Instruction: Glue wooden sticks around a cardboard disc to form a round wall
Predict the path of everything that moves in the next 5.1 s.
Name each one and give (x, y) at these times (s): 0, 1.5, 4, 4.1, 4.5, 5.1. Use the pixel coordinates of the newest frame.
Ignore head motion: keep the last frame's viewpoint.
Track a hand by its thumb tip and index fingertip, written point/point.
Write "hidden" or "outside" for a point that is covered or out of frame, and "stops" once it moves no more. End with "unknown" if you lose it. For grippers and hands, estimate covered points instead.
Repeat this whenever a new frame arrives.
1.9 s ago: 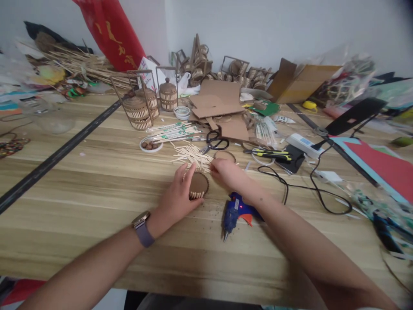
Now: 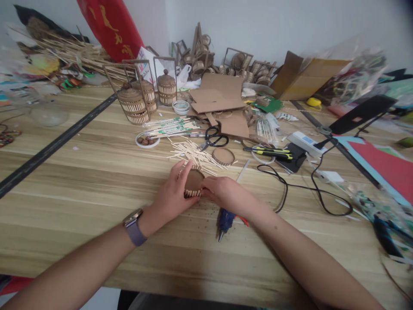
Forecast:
blue hot glue gun: (226, 220) (226, 220) (226, 220) (226, 220) (231, 203) (246, 193)

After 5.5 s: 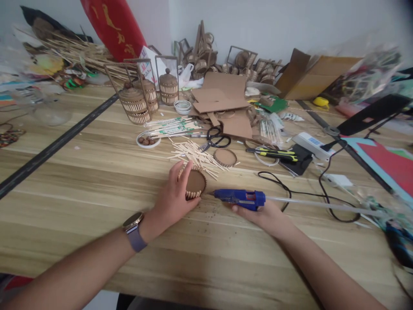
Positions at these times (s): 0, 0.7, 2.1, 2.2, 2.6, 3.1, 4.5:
blue hot glue gun: (242, 198) (233, 203) (231, 202) (231, 202) (231, 202) (243, 197) (224, 217)
right hand: (230, 207)/(226, 203) (223, 209)/(228, 208) (221, 208)/(231, 211) (221, 208)/(231, 212) (221, 208)/(231, 212) (234, 207)/(233, 211) (219, 177)/(214, 176)

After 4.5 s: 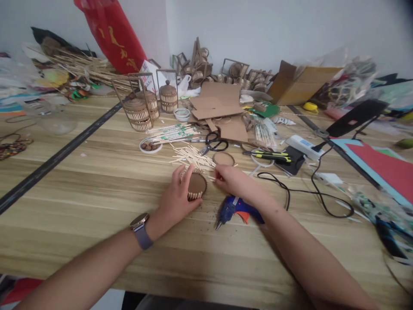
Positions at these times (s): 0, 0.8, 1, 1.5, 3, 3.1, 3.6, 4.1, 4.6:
short wooden stick: (212, 178) (203, 194) (203, 194) (202, 195) (203, 194) (203, 194) (203, 193) (204, 193) (214, 181)
right hand: (218, 179)/(213, 178) (207, 193)/(202, 196) (206, 193)/(202, 196) (205, 194)/(204, 197) (205, 191)/(205, 194) (205, 192)/(205, 194) (207, 194)/(207, 197) (206, 196)/(209, 201) (221, 189)/(224, 194)

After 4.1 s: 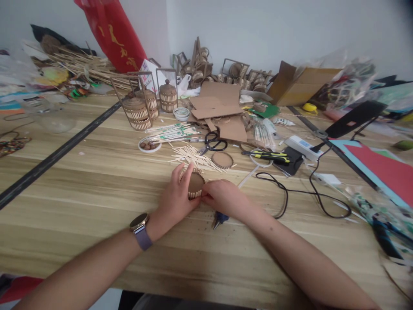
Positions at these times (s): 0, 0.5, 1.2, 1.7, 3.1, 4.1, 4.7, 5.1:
blue hot glue gun: (221, 218) (221, 218) (237, 195) (244, 189) (229, 200) (227, 202) (229, 200) (230, 199)
short wooden stick: (203, 193) (213, 181) stops
right hand: (205, 195)/(207, 200) (220, 189)/(223, 194) (249, 203)/(246, 199) (235, 202)/(231, 199) (223, 208)/(223, 206) stops

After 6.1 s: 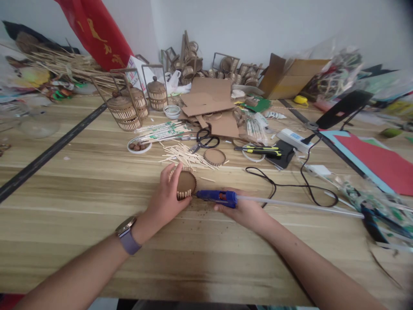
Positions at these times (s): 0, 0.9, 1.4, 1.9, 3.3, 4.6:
blue hot glue gun: (218, 197) (233, 188) (223, 220) stops
short wooden stick: (208, 179) (208, 179) (208, 179) (205, 179) (194, 192) (192, 192)
right hand: (212, 205)/(216, 204) (224, 200)/(227, 204) (231, 183)/(233, 184) (209, 179)/(207, 177) (199, 190)/(192, 190) (196, 191)/(185, 182)

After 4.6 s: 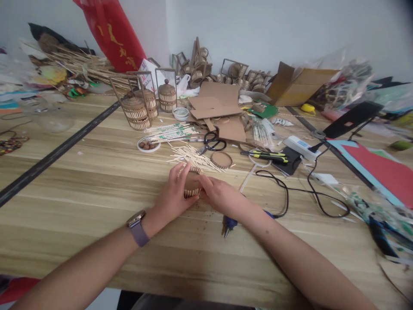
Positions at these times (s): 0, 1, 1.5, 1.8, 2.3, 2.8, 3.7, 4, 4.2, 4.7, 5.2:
blue hot glue gun: (230, 223) (230, 223) (230, 223) (230, 223) (235, 208) (253, 187) (233, 202) stops
right hand: (203, 192)/(192, 183) (202, 192)/(194, 187) (207, 188)/(199, 182) (240, 197)/(245, 199) (248, 215)/(246, 214) (246, 199)/(245, 194) (224, 209)/(225, 205) (222, 210)/(224, 205) (222, 210)/(223, 205) (221, 210)/(223, 208) (221, 210)/(224, 208)

